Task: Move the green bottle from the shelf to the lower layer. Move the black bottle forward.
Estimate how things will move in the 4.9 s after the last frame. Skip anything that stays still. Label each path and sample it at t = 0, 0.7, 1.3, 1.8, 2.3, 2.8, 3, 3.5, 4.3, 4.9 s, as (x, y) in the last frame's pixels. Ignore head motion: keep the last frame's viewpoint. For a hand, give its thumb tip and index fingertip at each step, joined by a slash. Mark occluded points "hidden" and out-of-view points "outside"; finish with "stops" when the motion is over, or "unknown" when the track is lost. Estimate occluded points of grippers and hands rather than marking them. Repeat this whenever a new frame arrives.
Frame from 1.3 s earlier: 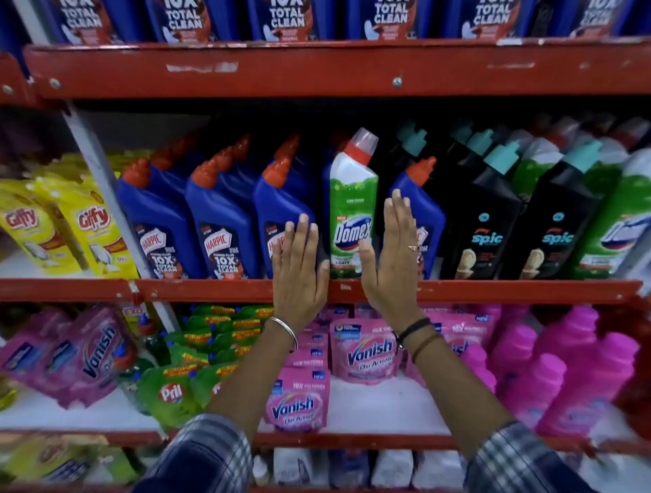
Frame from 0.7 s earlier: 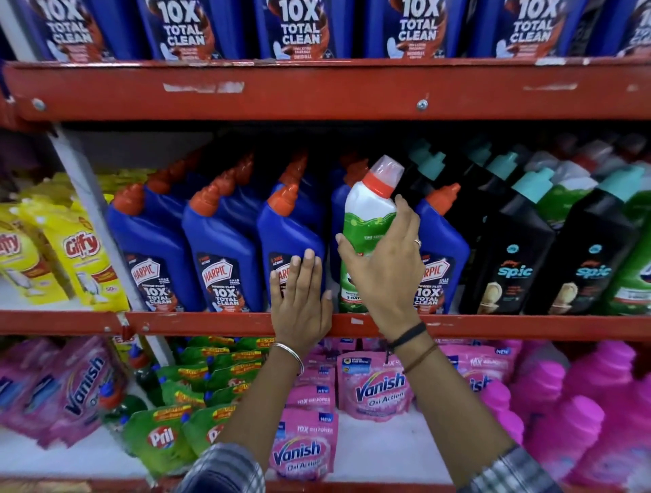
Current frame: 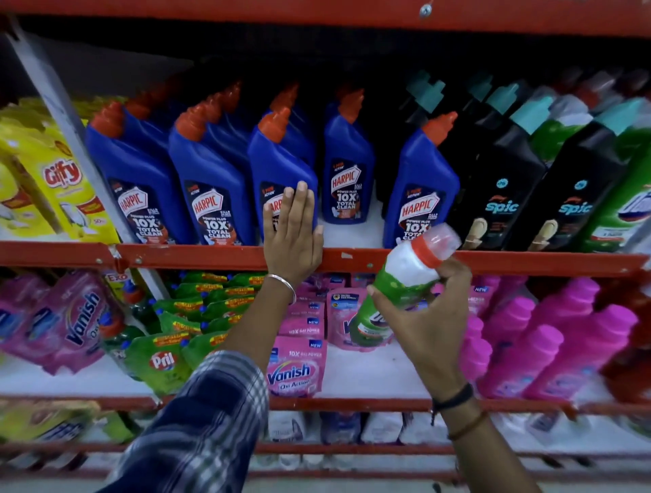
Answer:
green Domex bottle: (402, 285) (379, 340) (377, 347) stops
blue Harpic bottle: (421, 191) (421, 191) (421, 191) (413, 184) (355, 183) stops
black Spic bottle: (575, 185) (575, 185) (575, 185) (575, 185) (575, 185) (575, 185) (575, 185) (575, 183) (536, 175) (431, 178)
right hand: (373, 289)/(428, 261) (359, 344)/(395, 317) (383, 235)/(444, 220) (374, 218)/(441, 200) (321, 213)/(388, 196) (342, 223)/(390, 203) (421, 226)/(451, 212) (525, 210)/(601, 202) (475, 200)/(558, 184) (393, 195)/(465, 179)

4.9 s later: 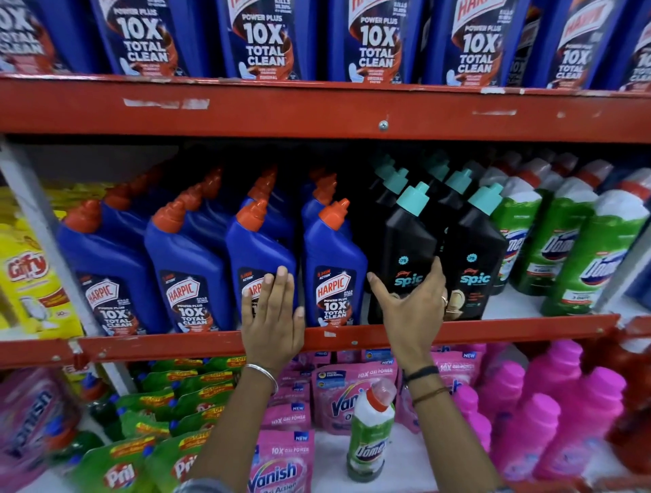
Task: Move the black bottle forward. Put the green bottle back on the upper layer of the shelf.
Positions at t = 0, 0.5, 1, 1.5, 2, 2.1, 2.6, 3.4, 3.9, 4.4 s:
green Domex bottle: (371, 432) (371, 432) (371, 432) (373, 425) (444, 376) (471, 356) (575, 241) (546, 248) (548, 247) (575, 251)
left hand: (298, 303)/(285, 271) (298, 304)/(286, 272) (297, 305)/(285, 274) (298, 305)/(286, 275) (296, 303)/(283, 273) (296, 302)/(282, 271) (294, 302)/(281, 272) (296, 303)/(283, 272) (296, 309)/(283, 274) (350, 222)/(324, 203)
right hand: (371, 273)/(437, 256) (374, 287)/(433, 271) (360, 428)/(398, 406) (348, 452)/(380, 427) (410, 402)/(448, 380) (431, 377)/(476, 360) (535, 262)/(596, 249) (516, 262)/(570, 253) (516, 271)/(568, 257) (409, 197)/(429, 169)

